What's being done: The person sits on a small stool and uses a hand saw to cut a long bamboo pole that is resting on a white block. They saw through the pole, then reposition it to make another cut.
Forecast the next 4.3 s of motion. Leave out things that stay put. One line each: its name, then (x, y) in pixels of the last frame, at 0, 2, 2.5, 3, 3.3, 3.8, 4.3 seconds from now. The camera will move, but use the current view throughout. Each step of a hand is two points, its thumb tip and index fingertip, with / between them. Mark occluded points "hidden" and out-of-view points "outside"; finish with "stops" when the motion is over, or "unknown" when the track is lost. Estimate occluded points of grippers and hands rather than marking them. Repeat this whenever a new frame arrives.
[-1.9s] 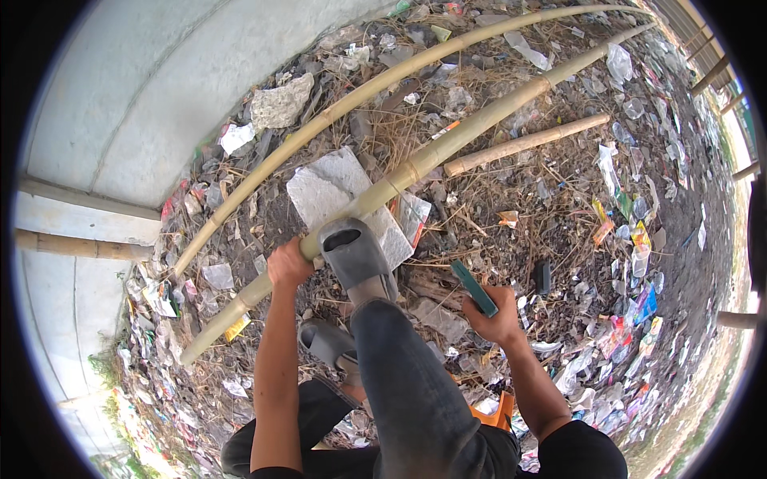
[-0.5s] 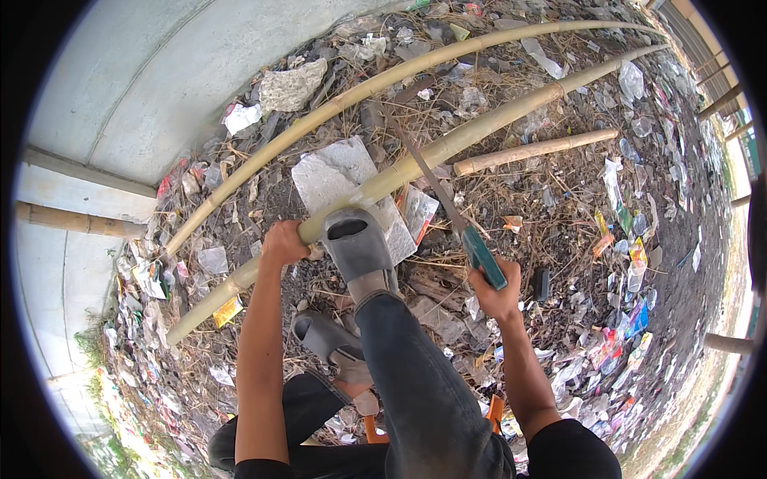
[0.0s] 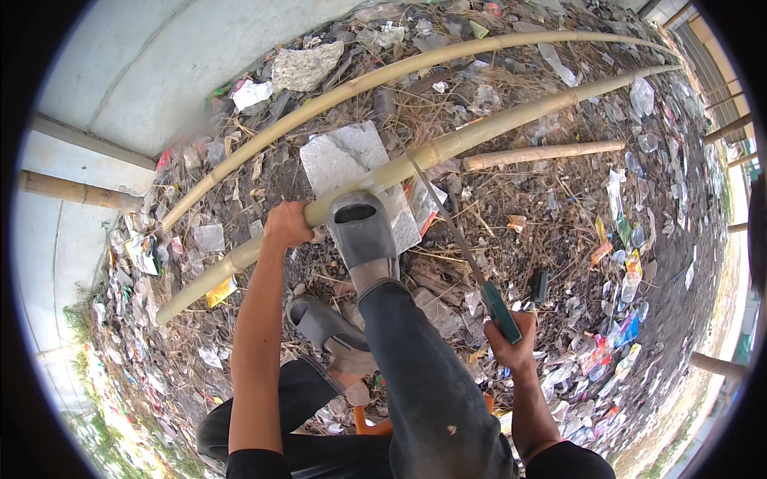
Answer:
hand saw with green handle: (473, 266) (463, 227) (465, 258) (438, 154) (449, 191) (481, 263) (418, 157)
long greenish bamboo pole: (431, 153) (439, 154) (439, 151) (460, 146) (451, 148) (438, 154) (442, 151)
left hand: (307, 230)/(308, 213) (310, 229)/(311, 212) (310, 228)/(307, 210) (316, 228)/(310, 209) (323, 231)/(311, 208) (309, 229)/(307, 212) (313, 229)/(310, 210)
right hand: (490, 323)/(497, 334) (478, 280)/(485, 292) (486, 317)/(495, 327) (435, 186)/(438, 193) (464, 241)/(471, 247) (503, 331)/(509, 342) (438, 202)/(443, 211)

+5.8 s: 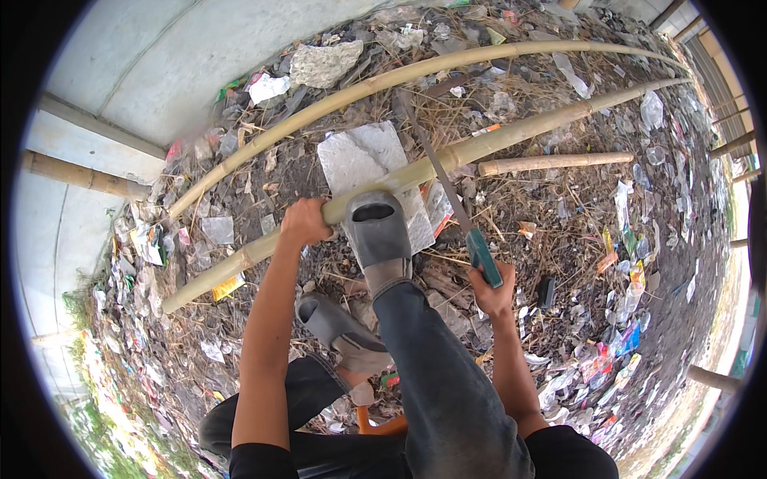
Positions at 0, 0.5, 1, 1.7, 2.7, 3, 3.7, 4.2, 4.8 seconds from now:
hand saw with green handle: (458, 208) (459, 209) (452, 189) (471, 225) (447, 166) (487, 178) (472, 204) (500, 263) (490, 253)
long greenish bamboo pole: (448, 158) (450, 160) (451, 161) (454, 164) (465, 162) (453, 167) (464, 163) (459, 165) (455, 164)
right hand: (474, 270)/(479, 279) (478, 269)/(483, 279) (476, 247)/(485, 257) (492, 288)/(499, 299) (467, 232)/(467, 238) (474, 243)/(475, 252) (494, 270)/(499, 280) (526, 331)/(532, 342) (517, 320)/(521, 331)

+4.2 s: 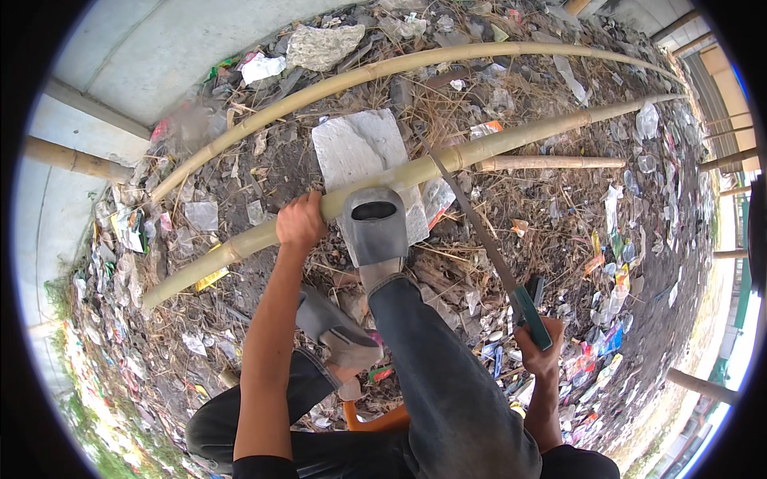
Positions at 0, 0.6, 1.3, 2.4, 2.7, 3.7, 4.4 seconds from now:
hand saw with green handle: (496, 260) (486, 250) (442, 154) (464, 216) (477, 245) (440, 181) (471, 164)
right hand: (520, 329)/(526, 340) (511, 318)/(515, 328) (454, 221)/(456, 229) (470, 265)/(480, 276) (495, 311)/(500, 319) (450, 220)/(454, 227) (465, 239)/(464, 247)

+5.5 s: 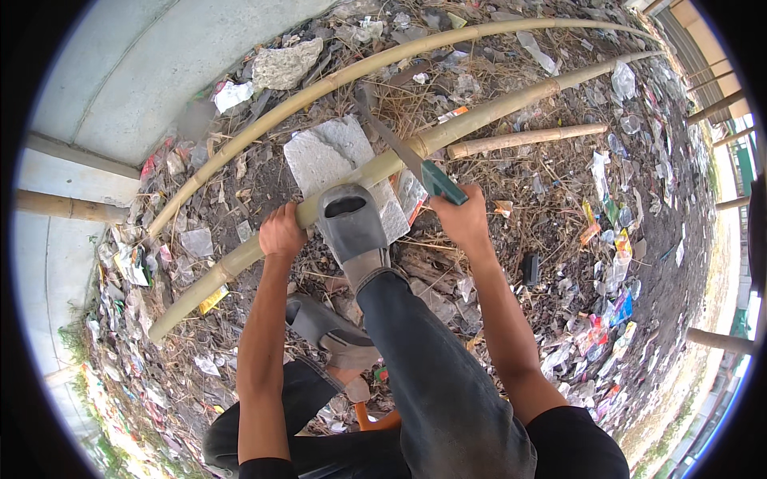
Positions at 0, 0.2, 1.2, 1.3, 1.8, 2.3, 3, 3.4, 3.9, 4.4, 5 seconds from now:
hand saw with green handle: (410, 159) (407, 159) (534, 219) (519, 206) (507, 199) stops
long greenish bamboo pole: (427, 141) (428, 139) (405, 155) (402, 156) (395, 162) (383, 163) (479, 121) (489, 114) (465, 100) (404, 124) (413, 122)
short green bamboo section: hidden hidden hidden hidden hidden hidden (201, 200) (202, 225) (191, 265) (140, 317) (150, 314)
left hand: (297, 220)/(292, 207) (296, 229)/(288, 213) (297, 240)/(288, 216) (293, 246)/(283, 220) (234, 278)/(248, 265) (193, 261)/(209, 260) (219, 139)/(213, 150) (194, 227)/(201, 193) (112, 311)/(116, 295) (89, 333)/(95, 331) (103, 356)/(105, 337)
right hand: (435, 193)/(443, 201) (432, 199)/(439, 203) (519, 262)/(524, 268) (499, 272)/(514, 262) (416, 140)/(409, 132) (409, 138)/(407, 140) (419, 137)/(415, 137) (435, 138)/(467, 137) (409, 112)/(412, 120) (361, 156)/(366, 140) (381, 164)/(381, 131)

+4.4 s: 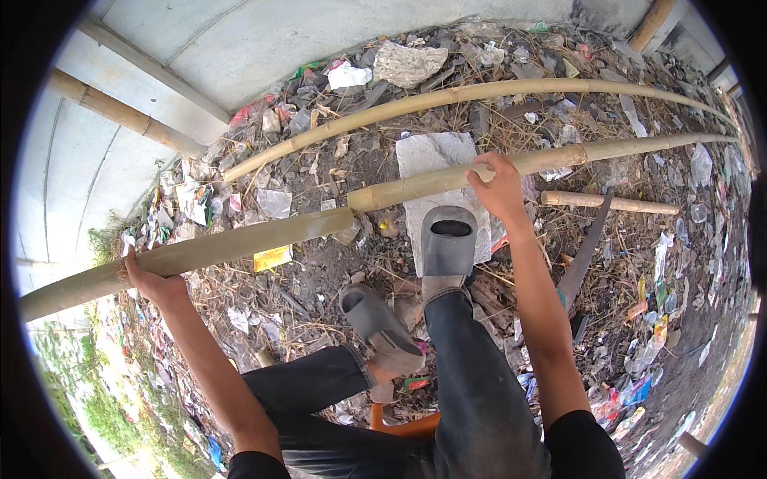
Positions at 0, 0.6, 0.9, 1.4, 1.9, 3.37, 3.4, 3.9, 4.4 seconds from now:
long greenish bamboo pole: (527, 162) (528, 160) (528, 160) (538, 162) (509, 169) (538, 165) (538, 165) (550, 156) (559, 165)
short green bamboo section: (192, 254) (203, 254) (203, 263) (116, 256) (230, 338) hidden hidden hidden hidden
left hand: (129, 250)/(135, 249) (136, 277)/(144, 259) (155, 269)/(162, 281) (124, 339)/(132, 328) (267, 420)/(277, 411) (332, 266)/(327, 224) (352, 264)/(346, 217) (384, 212)/(380, 187) (298, 243)/(314, 234)
right hand: (469, 175)/(477, 161) (480, 188)/(488, 157) (481, 189)/(490, 157) (483, 191)/(490, 157) (497, 196)/(503, 166) (537, 278)/(534, 271) (533, 280)/(531, 273) (489, 277)/(486, 270) (524, 295)/(522, 288)

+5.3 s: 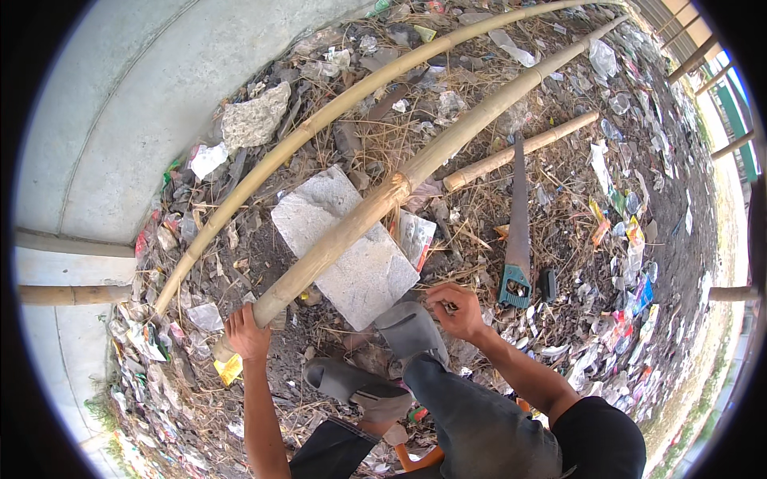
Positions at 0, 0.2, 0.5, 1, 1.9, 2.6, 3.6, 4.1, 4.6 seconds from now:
hand saw with green handle: (518, 234) (518, 234) (518, 234) (518, 234) (515, 235) (550, 271) (348, 159) (444, 264) (436, 285)
long greenish bamboo pole: (429, 160) (429, 174) (410, 192) (393, 210) (411, 201) (394, 213) (383, 226) (383, 226) (384, 216)
left hand: (261, 323)/(247, 304) (246, 347)/(232, 333) (210, 389)/(199, 378) (211, 404)/(192, 392) (358, 275)/(330, 247) (362, 264)/(328, 242) (460, 447)/(459, 429) (318, 303)/(290, 271) (320, 299)/(305, 273)
right hand: (438, 304)/(432, 300) (470, 296)/(464, 292) (480, 266)/(483, 250) (405, 179)/(412, 179) (509, 289)/(514, 267) (544, 323)/(546, 319) (427, 240)/(427, 241) (487, 288)/(489, 295) (474, 300)/(484, 305)

